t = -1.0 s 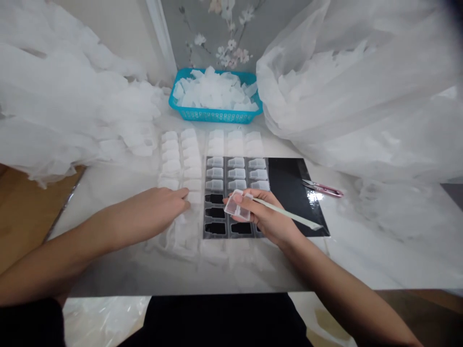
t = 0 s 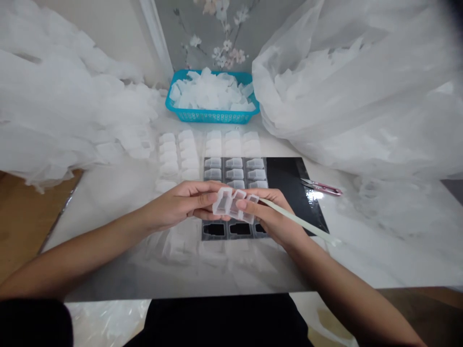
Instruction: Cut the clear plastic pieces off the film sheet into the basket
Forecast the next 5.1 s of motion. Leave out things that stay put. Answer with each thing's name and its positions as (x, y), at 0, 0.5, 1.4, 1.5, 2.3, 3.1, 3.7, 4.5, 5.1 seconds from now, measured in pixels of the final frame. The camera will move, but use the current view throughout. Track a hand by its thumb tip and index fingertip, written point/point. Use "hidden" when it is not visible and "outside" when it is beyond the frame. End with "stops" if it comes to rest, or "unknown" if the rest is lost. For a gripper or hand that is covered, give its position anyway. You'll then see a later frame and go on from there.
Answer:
pale green craft knife: (294, 219) (281, 245) (265, 209) (268, 207) (372, 234) (331, 240) (233, 226) (226, 226) (203, 229)
clear plastic pieces: (245, 206) (241, 204) (232, 187) (232, 182) hidden hidden hidden hidden hidden
clear plastic piece: (223, 201) (230, 205) (221, 187) (218, 179) hidden hidden hidden hidden hidden
left hand: (221, 195)/(234, 190) (226, 213)/(230, 197) (234, 191)/(234, 183) (228, 183)/(228, 174) (223, 94)/(232, 70) (210, 183)/(209, 188) (187, 202)/(196, 198) (186, 202)/(199, 200) (147, 203)/(163, 196)
right hand: (237, 204)/(231, 193) (233, 208)/(233, 186) (243, 190)/(240, 167) (248, 185)/(247, 163) (322, 193)/(312, 185) (297, 213)/(267, 188) (201, 213)/(206, 217) (203, 214)/(202, 219) (181, 217)/(179, 218)

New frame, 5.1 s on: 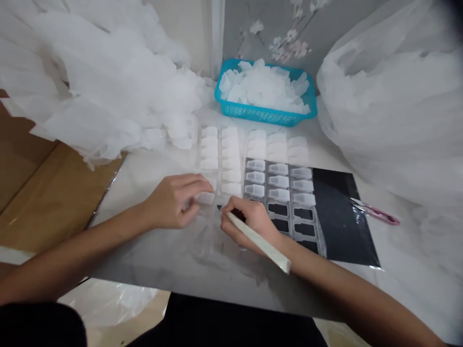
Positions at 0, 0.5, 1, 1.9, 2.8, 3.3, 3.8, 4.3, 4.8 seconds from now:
pale green craft knife: (255, 238) (245, 231) (257, 227) (388, 239) (382, 245) (424, 232) (373, 235) (361, 226) (395, 238)
translucent die-cut film sheet: (252, 202) (252, 202) (252, 202) (252, 202) (252, 202) (252, 202) (252, 202) (264, 203) (261, 200)
clear plastic pieces: (205, 199) (206, 189) (237, 200) (330, 231) (323, 224) (315, 70) hidden hidden hidden
clear plastic piece: hidden hidden hidden (323, 200) (323, 200) (323, 200) (323, 200) (327, 174) (322, 200)
left hand: (194, 198)/(211, 194) (205, 202)/(214, 198) unknown
right hand: (228, 219)/(226, 220) (220, 214)/(217, 218) (224, 205)/(216, 212) (332, 231)/(314, 225) (323, 221)/(306, 207) (394, 196)/(359, 203) (331, 210)/(340, 220) (326, 210)/(337, 217) (348, 195)/(337, 200)

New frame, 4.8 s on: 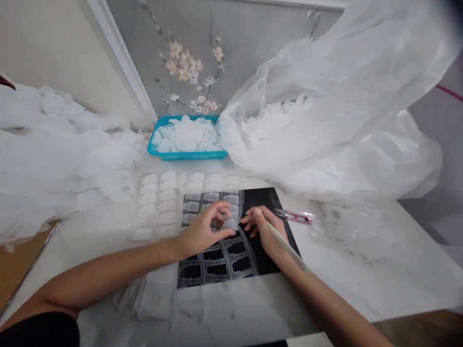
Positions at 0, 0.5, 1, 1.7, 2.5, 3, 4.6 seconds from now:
pale green craft knife: (284, 243) (260, 260) (261, 262) (258, 256) (253, 263) (257, 264) (298, 247)
clear plastic piece: (230, 225) (228, 221) (232, 222) (230, 224) (226, 228) (230, 229) (281, 219)
left hand: (234, 229)/(230, 206) (221, 217)/(225, 208) (213, 228)/(223, 227) (224, 230)/(224, 227) (225, 229)/(227, 231) (227, 227)/(224, 231) (227, 233)/(226, 236)
right hand: (251, 214)/(249, 219) (228, 240)/(238, 240) (236, 228)/(243, 238) (235, 226)/(241, 236) (229, 234)/(237, 244) (234, 232)/(239, 243) (290, 211)/(287, 206)

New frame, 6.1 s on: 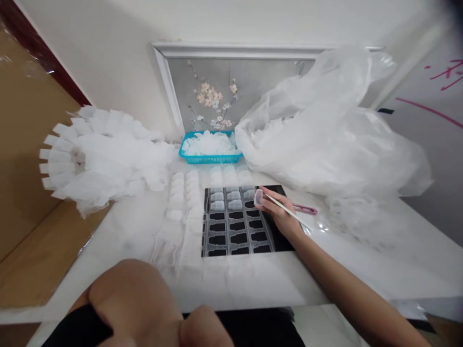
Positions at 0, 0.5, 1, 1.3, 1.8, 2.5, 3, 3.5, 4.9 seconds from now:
pale green craft knife: (285, 209) (284, 228) (285, 236) (288, 241) (290, 217) (274, 217) (270, 216) (260, 214) (293, 165)
translucent die-cut film sheet: (216, 217) (216, 217) (216, 217) (216, 217) (216, 217) (216, 217) (224, 207) (215, 212) (215, 212)
clear plastic piece: (258, 199) (262, 197) (260, 201) (260, 205) (220, 144) hidden hidden hidden hidden
clear plastic pieces: hidden hidden hidden hidden hidden (237, 198) (229, 186) (219, 202) (217, 168)
right hand: (263, 199)/(262, 187) (266, 202)/(262, 191) (269, 209)/(268, 200) (269, 211)/(268, 204) (272, 198)/(260, 189) (248, 208)/(253, 213) (248, 209)/(255, 212) (235, 209)/(239, 214) (212, 147)/(212, 163)

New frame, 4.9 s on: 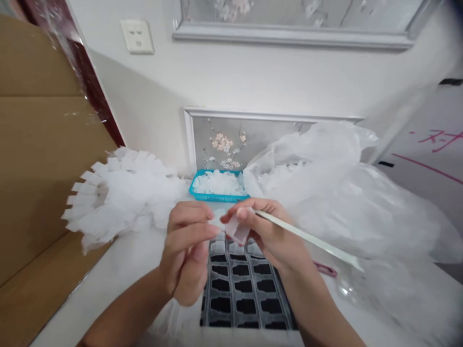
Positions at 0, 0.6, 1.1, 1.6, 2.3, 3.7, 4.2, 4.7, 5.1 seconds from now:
pale green craft knife: (304, 235) (318, 273) (321, 270) (317, 271) (313, 279) (358, 253) (349, 235) (237, 258) (233, 261)
clear plastic pieces: (233, 228) (239, 225) (248, 241) (249, 239) (248, 241) (237, 204) hidden hidden hidden
left hand: (204, 240)/(225, 224) (238, 238)/(229, 228) (241, 259)/(249, 215) (245, 260)/(254, 207) (248, 254)/(261, 208) (244, 220)/(238, 176) (231, 181)/(222, 167) (199, 263)/(207, 256) (197, 264)/(207, 256)
right hand: (229, 208)/(227, 219) (238, 229)/(236, 212) (240, 244)/(249, 234) (238, 242)/(244, 236) (235, 242)/(240, 236) (283, 196)/(273, 190) (290, 184)/(272, 190) (215, 255)/(225, 260) (212, 257)/(221, 265)

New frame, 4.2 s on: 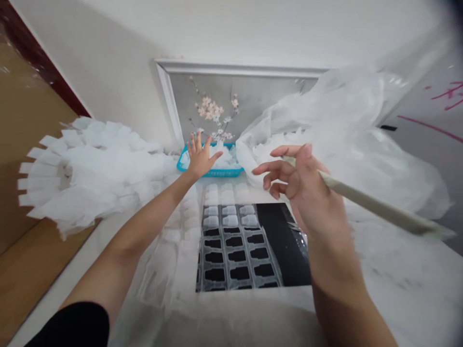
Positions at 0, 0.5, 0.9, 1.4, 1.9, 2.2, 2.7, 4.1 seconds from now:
pale green craft knife: (373, 203) (230, 232) (226, 235) (224, 238) (205, 229) (200, 233) (197, 238) (264, 216)
clear plastic pieces: hidden hidden (189, 229) (183, 223) (165, 234) (164, 243) (167, 238) (206, 217)
left hand: (222, 154)/(211, 138) (191, 239)/(199, 231) (190, 239)/(200, 232) (180, 217)/(184, 216) (154, 231)/(166, 229) (166, 244)/(175, 233) (166, 234)/(171, 233) (218, 223)/(222, 212)
right hand: (295, 144)/(269, 156) (206, 230)/(217, 234) (204, 232)/(213, 239) (207, 236)/(215, 243) (185, 231)/(194, 234) (181, 236)/(190, 239) (181, 240)/(189, 241) (206, 224)/(221, 207)

